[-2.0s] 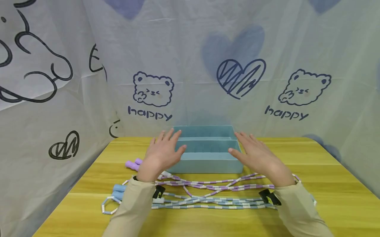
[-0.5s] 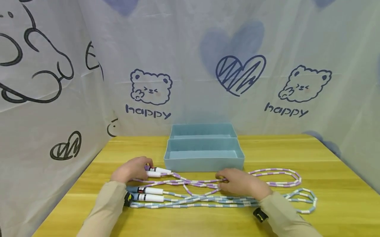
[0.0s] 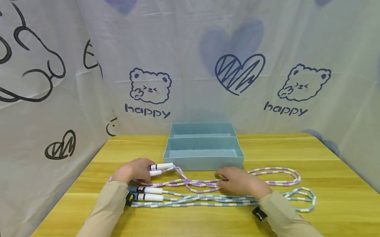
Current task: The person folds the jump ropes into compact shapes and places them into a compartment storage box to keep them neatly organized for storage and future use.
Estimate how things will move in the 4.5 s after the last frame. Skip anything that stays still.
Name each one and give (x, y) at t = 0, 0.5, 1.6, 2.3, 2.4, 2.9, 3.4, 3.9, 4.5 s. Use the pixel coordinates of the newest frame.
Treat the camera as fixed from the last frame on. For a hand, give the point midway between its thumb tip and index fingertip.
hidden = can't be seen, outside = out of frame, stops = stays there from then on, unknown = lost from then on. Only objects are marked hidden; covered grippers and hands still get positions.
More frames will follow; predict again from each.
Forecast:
purple and white beaded jump rope: (202, 184) (200, 184) (207, 157) (211, 149) (211, 145) (202, 135) (207, 155) (205, 164) (206, 167)
left hand: (150, 174) (155, 168) (174, 169) (159, 162) (156, 157) (172, 135) (205, 173) (199, 172) (188, 174)
right hand: (213, 177) (207, 174) (222, 156) (249, 147) (254, 146) (250, 142) (212, 154) (206, 167) (216, 163)

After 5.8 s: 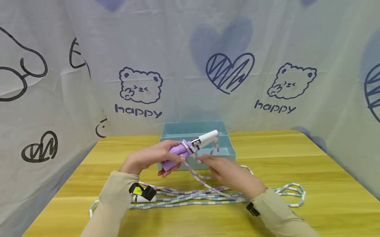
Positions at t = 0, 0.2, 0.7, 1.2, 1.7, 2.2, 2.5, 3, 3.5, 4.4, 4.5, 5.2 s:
purple and white beaded jump rope: (193, 147) (190, 146) (190, 147) (191, 148) (191, 151) (196, 158) (197, 161) (199, 167) (204, 166) (205, 164) (204, 161) (199, 147)
left hand: (185, 157) (182, 153) (184, 154) (186, 149) (184, 152) (193, 162) (198, 163) (201, 165) (198, 171) (198, 168) (197, 165) (178, 151)
right hand: (201, 162) (200, 161) (194, 166) (195, 180) (196, 181) (193, 163) (196, 147) (196, 148) (203, 145) (204, 139) (205, 138) (242, 145)

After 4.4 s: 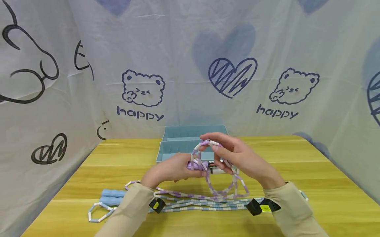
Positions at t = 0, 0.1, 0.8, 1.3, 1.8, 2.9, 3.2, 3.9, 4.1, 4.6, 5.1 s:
purple and white beaded jump rope: (207, 168) (206, 165) (200, 151) (201, 157) (201, 154) (202, 156) (202, 155) (197, 149) (197, 147) (193, 145) (197, 151)
left hand: (200, 172) (199, 169) (179, 154) (183, 161) (182, 161) (189, 159) (191, 151) (188, 147) (187, 146) (187, 143) (192, 147)
right hand: (206, 142) (207, 141) (244, 149) (253, 135) (251, 122) (230, 145) (229, 154) (226, 160) (227, 160) (217, 175) (206, 173)

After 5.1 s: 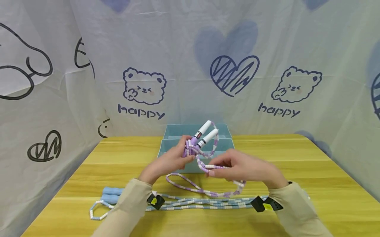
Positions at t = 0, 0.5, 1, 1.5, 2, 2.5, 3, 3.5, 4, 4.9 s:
purple and white beaded jump rope: (199, 150) (204, 162) (204, 166) (207, 162) (208, 158) (207, 155) (208, 157) (208, 155) (208, 155) (200, 149)
left hand: (194, 146) (203, 158) (204, 166) (201, 157) (193, 157) (191, 156) (189, 158) (187, 155) (188, 156) (182, 150)
right hand: (208, 173) (204, 150) (201, 145) (213, 143) (234, 138) (241, 141) (275, 120) (261, 128) (255, 132) (268, 138)

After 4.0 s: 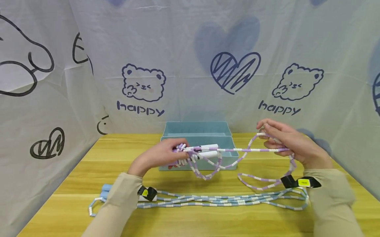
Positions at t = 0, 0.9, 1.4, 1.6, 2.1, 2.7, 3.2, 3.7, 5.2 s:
purple and white beaded jump rope: (208, 153) (200, 146) (203, 158) (204, 159) (197, 159) (202, 163) (204, 163) (206, 158) (202, 151)
left hand: (188, 153) (181, 148) (189, 155) (191, 156) (192, 154) (193, 161) (195, 164) (199, 154) (196, 152)
right hand: (256, 130) (268, 136) (264, 137) (242, 143) (199, 162) (228, 146) (240, 128) (236, 141) (208, 169)

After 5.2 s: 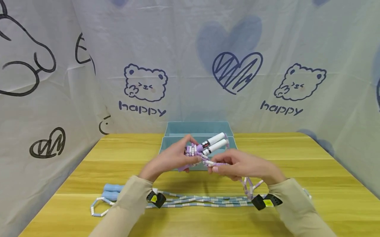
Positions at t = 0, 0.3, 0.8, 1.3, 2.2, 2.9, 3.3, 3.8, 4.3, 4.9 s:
purple and white beaded jump rope: (204, 151) (202, 160) (203, 158) (196, 144) (202, 155) (207, 161) (212, 166) (212, 166) (213, 165) (210, 154)
left hand: (198, 152) (201, 160) (201, 158) (183, 145) (190, 156) (194, 160) (201, 165) (204, 164) (207, 160) (204, 150)
right hand: (210, 169) (207, 157) (205, 157) (248, 142) (269, 116) (265, 140) (245, 146) (216, 152) (221, 159) (219, 159)

